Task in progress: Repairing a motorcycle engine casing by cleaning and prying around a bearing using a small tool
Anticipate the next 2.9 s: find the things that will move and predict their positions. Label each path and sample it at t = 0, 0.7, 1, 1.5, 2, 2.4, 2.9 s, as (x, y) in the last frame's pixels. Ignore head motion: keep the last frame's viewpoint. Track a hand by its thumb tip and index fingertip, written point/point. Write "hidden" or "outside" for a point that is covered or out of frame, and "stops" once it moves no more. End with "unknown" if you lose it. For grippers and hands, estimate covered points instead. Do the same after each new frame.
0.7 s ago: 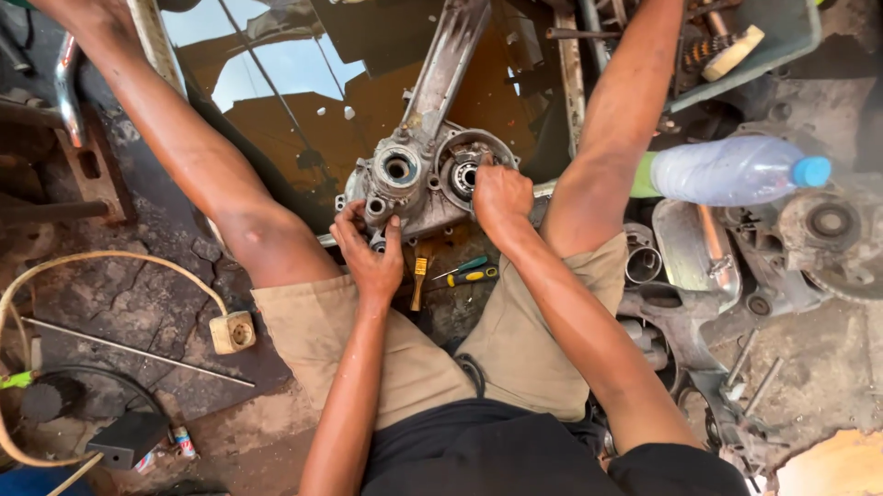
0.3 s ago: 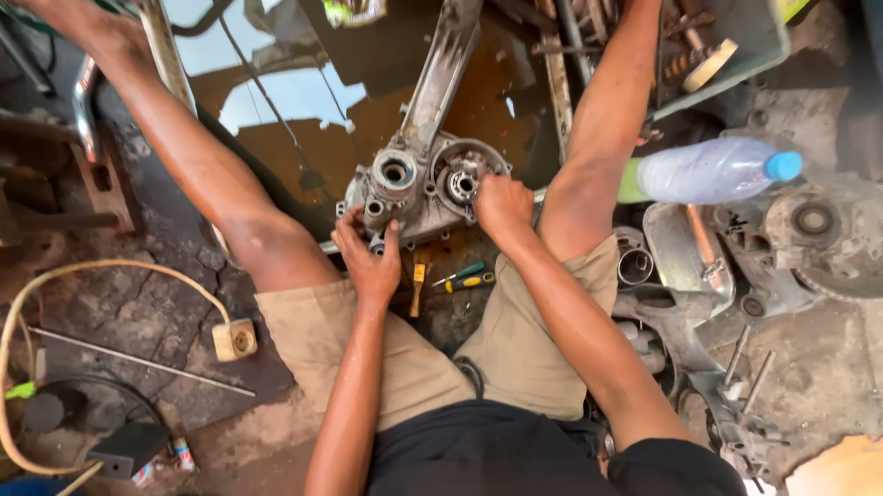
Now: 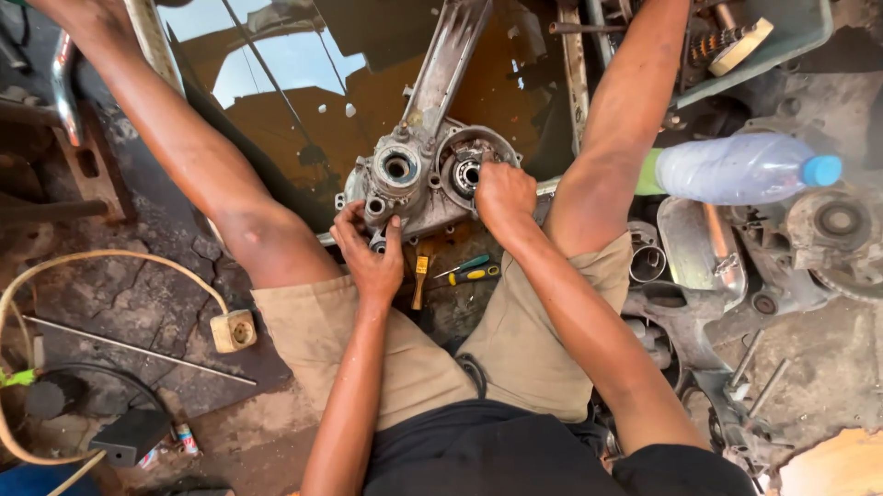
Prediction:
small metal prying tool: (486, 160) (489, 184) stops
right hand: (492, 176)/(489, 174) (494, 181)/(493, 174) (492, 176)/(487, 167) (493, 177)/(490, 162) (493, 175)/(490, 160) (489, 180)/(489, 163) (498, 184)/(493, 156)

